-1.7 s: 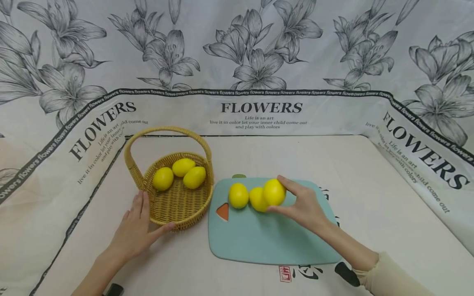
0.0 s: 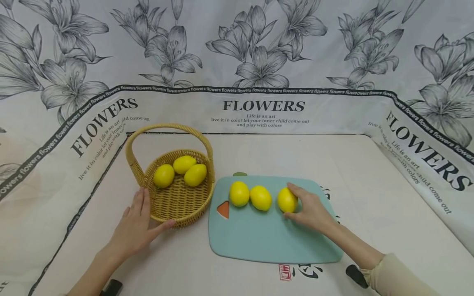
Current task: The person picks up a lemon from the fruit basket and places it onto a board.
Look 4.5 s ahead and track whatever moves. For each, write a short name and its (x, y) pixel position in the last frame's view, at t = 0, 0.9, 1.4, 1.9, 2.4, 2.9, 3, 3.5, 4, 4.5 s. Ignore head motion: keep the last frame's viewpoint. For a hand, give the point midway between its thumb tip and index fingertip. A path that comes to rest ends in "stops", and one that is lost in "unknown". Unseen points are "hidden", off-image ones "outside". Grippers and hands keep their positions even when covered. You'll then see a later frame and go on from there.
right hand: (293, 198) (293, 192) (282, 192) (269, 194) (257, 196) (241, 194) (238, 195) (223, 195) (209, 190) (197, 190)

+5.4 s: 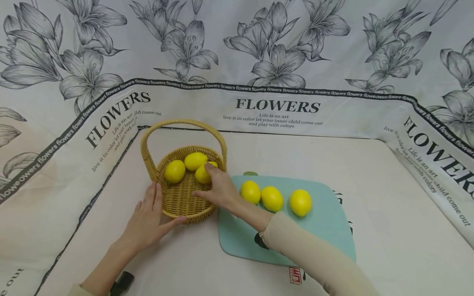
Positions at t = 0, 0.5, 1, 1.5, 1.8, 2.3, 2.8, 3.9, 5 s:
yellow lemon: (205, 173) (205, 173) (201, 172) (199, 175) (199, 175) (198, 176) (195, 177) (269, 191) (290, 212)
right hand: (207, 178) (205, 172) (209, 167) (206, 171) (205, 174) (204, 174) (200, 175) (271, 191) (293, 211)

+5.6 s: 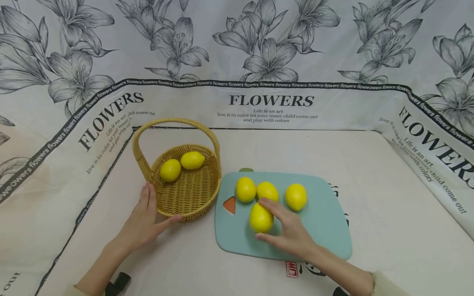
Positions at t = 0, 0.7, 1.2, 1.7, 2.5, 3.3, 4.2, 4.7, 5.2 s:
yellow lemon: (261, 218) (253, 225) (252, 225) (284, 213) stops
right hand: (265, 218) (255, 224) (255, 225) (252, 212) (212, 194) (187, 176) (178, 172) stops

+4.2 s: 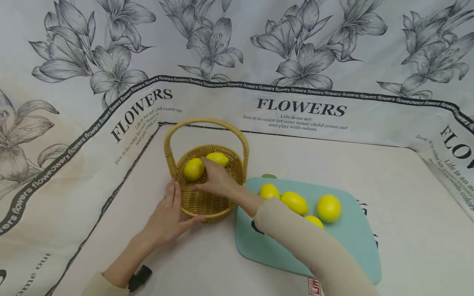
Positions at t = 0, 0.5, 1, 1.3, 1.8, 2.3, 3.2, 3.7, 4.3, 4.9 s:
yellow lemon: (194, 169) (194, 170) (192, 171) (192, 172) (191, 175) (194, 175) (212, 178) (235, 185) (261, 199) (281, 214)
right hand: (203, 172) (202, 172) (200, 171) (200, 172) (198, 174) (201, 174) (218, 179) (242, 186) (268, 200) (287, 215)

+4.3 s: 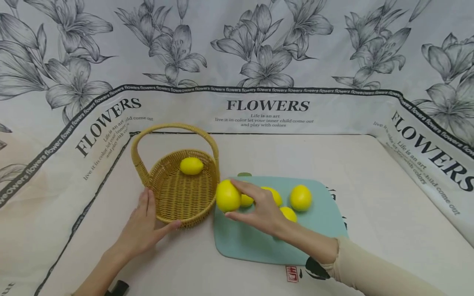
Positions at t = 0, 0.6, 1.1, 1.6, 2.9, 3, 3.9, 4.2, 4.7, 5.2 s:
yellow lemon: (228, 196) (250, 208) (254, 217) (254, 219) (254, 220) (253, 216) (253, 216) (253, 216) (253, 216) hidden
right hand: (237, 196) (256, 208) (260, 218) (259, 220) (259, 217) (258, 215) (221, 195) (206, 192) (192, 182) (191, 170)

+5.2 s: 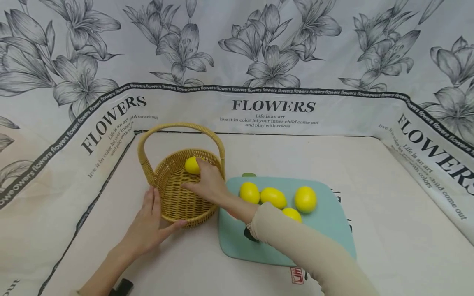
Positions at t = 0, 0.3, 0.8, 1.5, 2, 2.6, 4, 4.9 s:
yellow lemon: (194, 165) (194, 165) (194, 165) (192, 165) (192, 165) (192, 167) (187, 170) (186, 181)
right hand: (197, 170) (196, 164) (194, 166) (198, 162) (199, 163) (200, 167) (196, 171) (195, 180)

